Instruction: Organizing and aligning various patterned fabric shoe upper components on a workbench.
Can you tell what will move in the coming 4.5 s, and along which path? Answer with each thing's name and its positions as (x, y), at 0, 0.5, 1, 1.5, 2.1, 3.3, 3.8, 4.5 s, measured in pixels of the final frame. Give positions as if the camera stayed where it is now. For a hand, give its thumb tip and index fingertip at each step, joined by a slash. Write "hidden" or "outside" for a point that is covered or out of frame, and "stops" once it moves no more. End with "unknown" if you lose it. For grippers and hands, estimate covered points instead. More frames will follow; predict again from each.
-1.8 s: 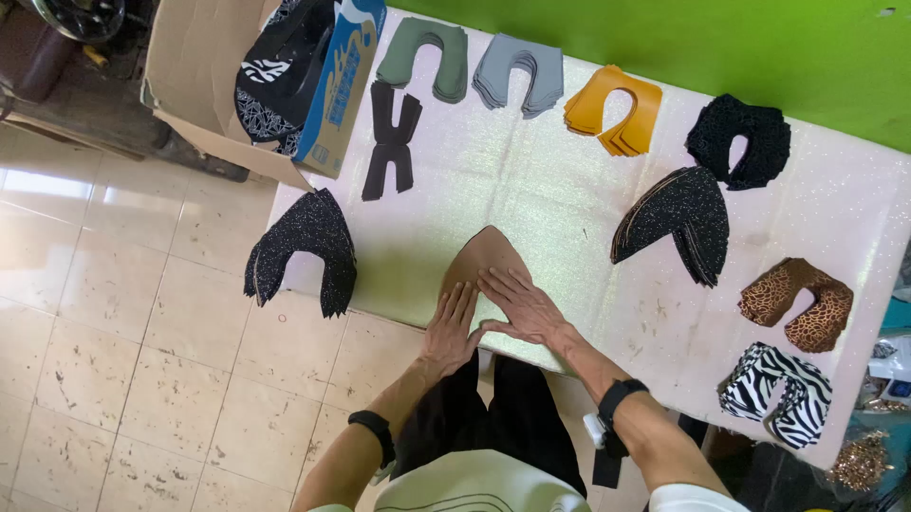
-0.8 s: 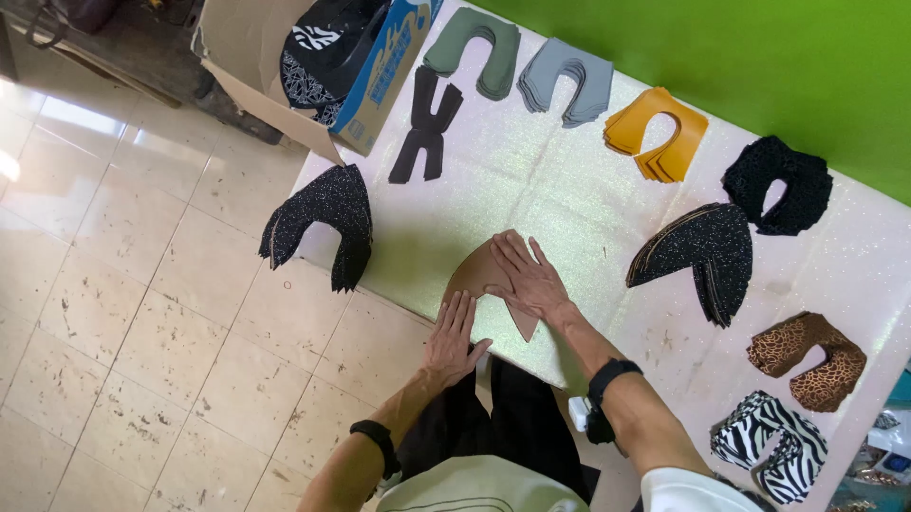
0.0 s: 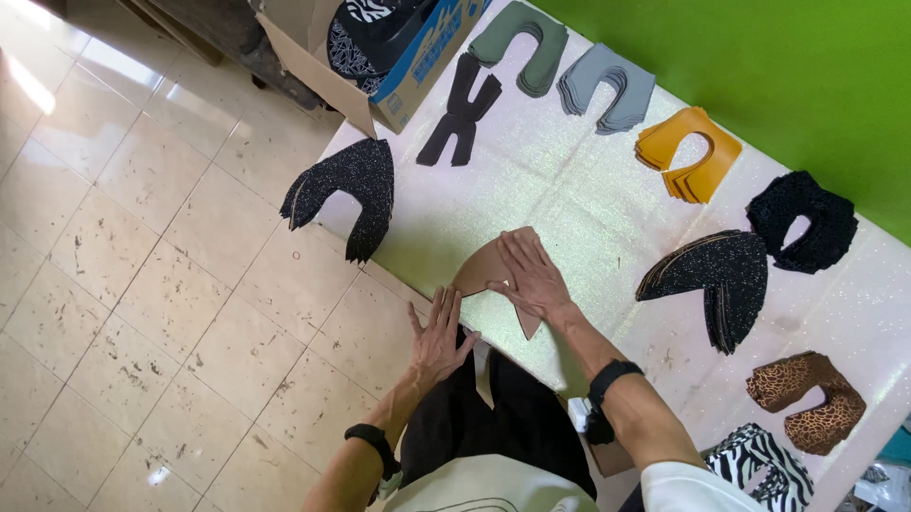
pointed shoe upper with tan backing: (505, 259) (512, 247) (524, 249) (530, 258) (525, 256) (515, 244) stops
left hand: (478, 333)/(455, 292) (484, 328)/(459, 284) (460, 276)/(490, 249) (469, 285)/(492, 252) (444, 282)/(491, 248) (473, 273)/(503, 251) (472, 279)/(510, 259) (507, 279)/(500, 252)
right hand: (486, 287)/(500, 239) (494, 297)/(513, 249) (501, 283)/(513, 252) (467, 322)/(462, 297) (472, 297)/(469, 288) (516, 272)/(522, 273) (519, 324)/(524, 322) (516, 299)/(527, 300)

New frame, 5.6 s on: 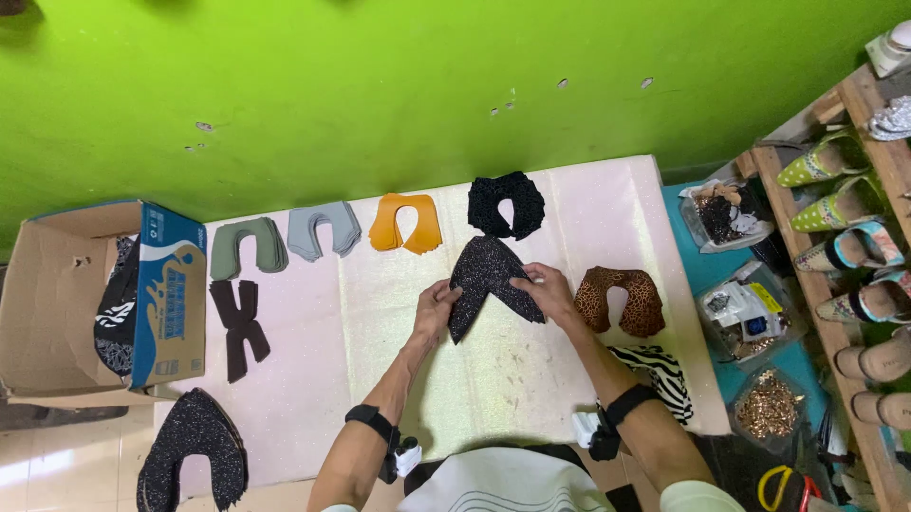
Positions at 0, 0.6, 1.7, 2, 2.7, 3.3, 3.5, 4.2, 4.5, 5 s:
stack of pointed black glitter uppers: (490, 273) (467, 257) (479, 240) (473, 250) (559, 200) (601, 171) (602, 167) (617, 184) stops
stack of black patterned U-shaped uppers: (505, 189) (505, 189) (505, 189) (505, 189) (505, 189) (477, 176) (478, 183) (468, 258) (422, 332) (384, 356)
left hand: (460, 291)/(461, 282) (430, 288)/(419, 277) (428, 295)/(420, 283) (439, 272)/(428, 266) (532, 226)/(525, 213) (463, 186)/(442, 191) (463, 198)/(436, 196) (469, 265)/(472, 260) (402, 322)/(426, 325) (372, 366)/(375, 343)
right hand: (511, 282)/(519, 273) (488, 263)/(509, 243) (497, 259)/(515, 262) (487, 267)/(502, 261) (594, 209)/(588, 185) (632, 174)/(629, 159) (633, 173)/(642, 151) (480, 291)/(467, 236) (431, 344)/(422, 316) (397, 369)/(405, 332)

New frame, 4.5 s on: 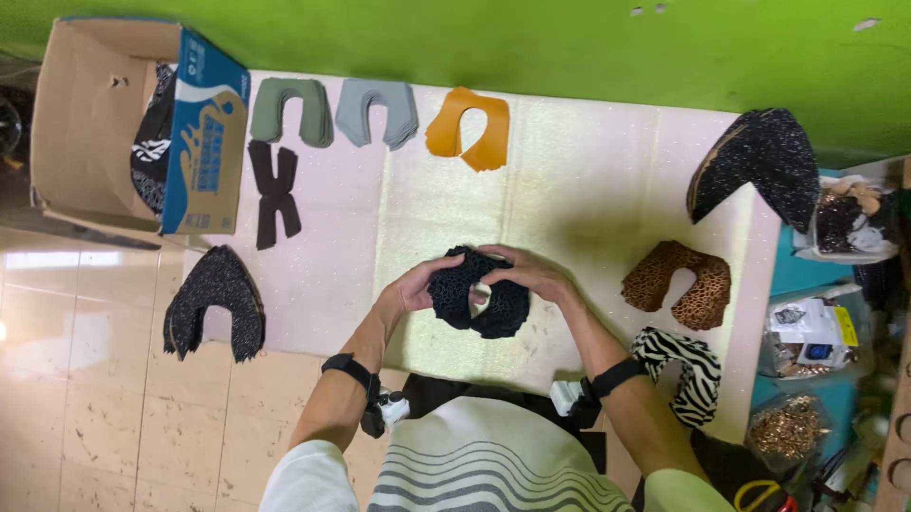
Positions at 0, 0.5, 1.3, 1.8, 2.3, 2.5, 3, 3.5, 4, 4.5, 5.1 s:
stack of black patterned U-shaped uppers: (478, 273) (435, 279) (419, 281) (411, 276) (357, 263) (363, 269) (369, 299) (417, 294) (422, 301) (419, 308) (419, 308)
black patterned U-shaped upper: hidden hidden hidden hidden hidden hidden hidden hidden hidden (432, 280) (491, 245)
left hand: (462, 257)/(483, 265) (416, 286)/(422, 261) (406, 285)/(409, 258) (391, 289)/(389, 262) (331, 283)/(324, 259) (339, 288)/(335, 268) (369, 316)/(362, 291) (392, 320)/(380, 280) (395, 322)/(397, 293) (387, 287)/(387, 274) (403, 275)/(413, 262)
right hand: (483, 287)/(479, 252) (439, 296)/(456, 261) (411, 301)/(432, 258) (424, 288)/(443, 270) (372, 349)/(389, 304) (364, 424)/(352, 386) (455, 347)/(492, 305) (420, 453)/(422, 424) (433, 326)/(455, 310) (464, 288)/(466, 286) (519, 270)/(538, 252)

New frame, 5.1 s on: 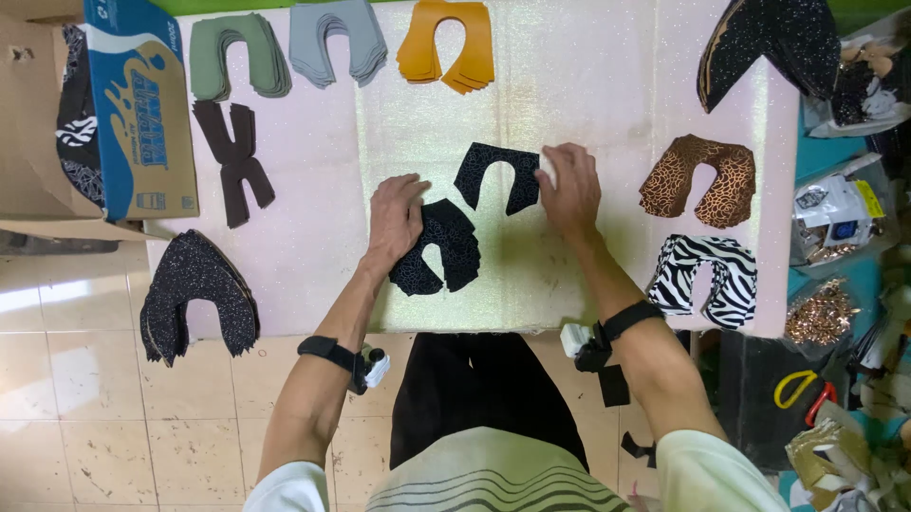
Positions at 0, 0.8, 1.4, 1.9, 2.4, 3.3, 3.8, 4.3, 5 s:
black patterned U-shaped upper: hidden hidden hidden hidden (427, 210) (511, 163) (515, 155) stops
left hand: (418, 201)/(425, 184) (477, 205)/(481, 192) (494, 210)/(485, 176) (407, 232)/(390, 213) (401, 216)/(405, 207) (480, 169)/(477, 155) (495, 164)/(493, 137) (502, 164)/(492, 137) (507, 202)/(491, 143)
right hand: (541, 171)/(557, 148) (523, 213)/(538, 170) (527, 214)/(543, 180) (452, 231)/(461, 204) (446, 220)/(458, 203) (546, 173)/(547, 174) (531, 165)/(547, 147) (522, 166)/(538, 143) (519, 193)/(556, 154)

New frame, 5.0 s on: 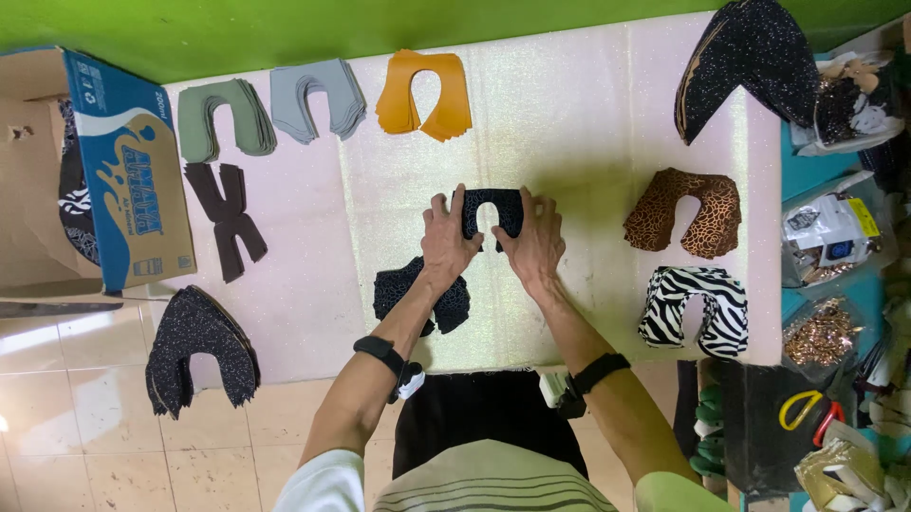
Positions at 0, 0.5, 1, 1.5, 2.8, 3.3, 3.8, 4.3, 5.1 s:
black patterned U-shaped upper: hidden hidden hidden (401, 285) (494, 195) (484, 194) (437, 252) (488, 201) (489, 197)
left hand: (480, 242)/(459, 185) (477, 229)/(467, 197) (401, 249)/(414, 235) (408, 284)/(404, 276) (462, 221)/(461, 194) (442, 216)/(446, 196) (435, 267)/(438, 257) (457, 221)/(456, 209) (466, 226)/(459, 195)
right hand: (491, 232)/(526, 191) (489, 226)/(495, 197) (424, 290)/(420, 272) (415, 281)/(420, 274) (515, 209)/(520, 188) (489, 227)/(500, 219) (466, 245)/(464, 238) (518, 217)/(518, 197) (510, 218)/(516, 194)

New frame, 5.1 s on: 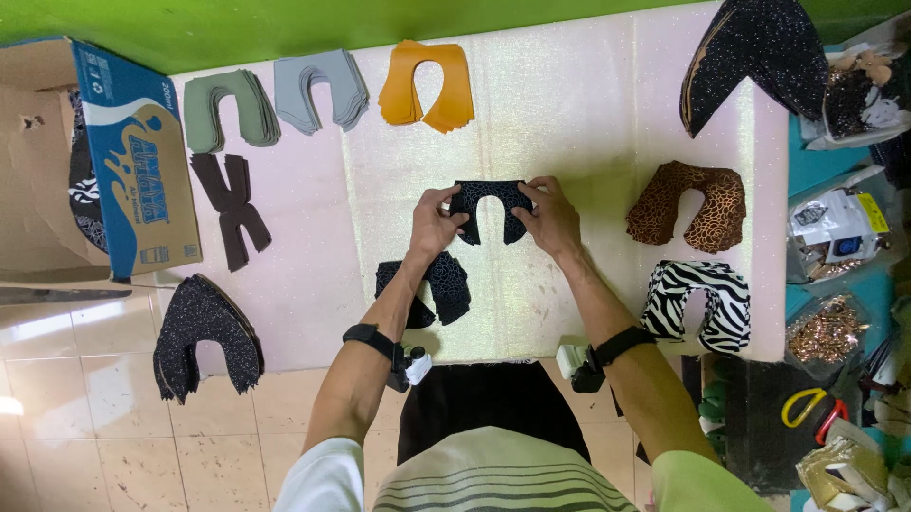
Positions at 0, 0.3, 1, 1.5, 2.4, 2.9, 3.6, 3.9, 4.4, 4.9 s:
stack of black patterned U-shaped uppers: (430, 274) (430, 274) (417, 272) (416, 282) (416, 282) (416, 282) (426, 280) (403, 280) (353, 299) (356, 301)
black patterned U-shaped upper: (491, 189) (488, 187) (473, 190) (473, 190) hidden hidden hidden hidden hidden hidden
black patterned U-shaped upper: hidden hidden hidden (415, 257) (453, 196) (492, 210) (485, 187) stops
left hand: (467, 218)/(461, 187) (462, 215)/(443, 182) (422, 285)/(418, 269) (403, 274)/(395, 266) (421, 250)/(424, 206) (463, 244)/(464, 213) (439, 248)/(416, 214) (403, 304)/(373, 265) (354, 315)/(327, 283) (362, 318)/(350, 287)
right hand: (512, 211)/(519, 187) (512, 210)/(520, 186) (433, 275)/(437, 266) (429, 270)/(431, 257) (488, 237)/(483, 192) (517, 248)/(521, 207) (470, 264)/(477, 245) (425, 300)/(438, 268) (377, 298)/(380, 272) (381, 302)/(374, 288)

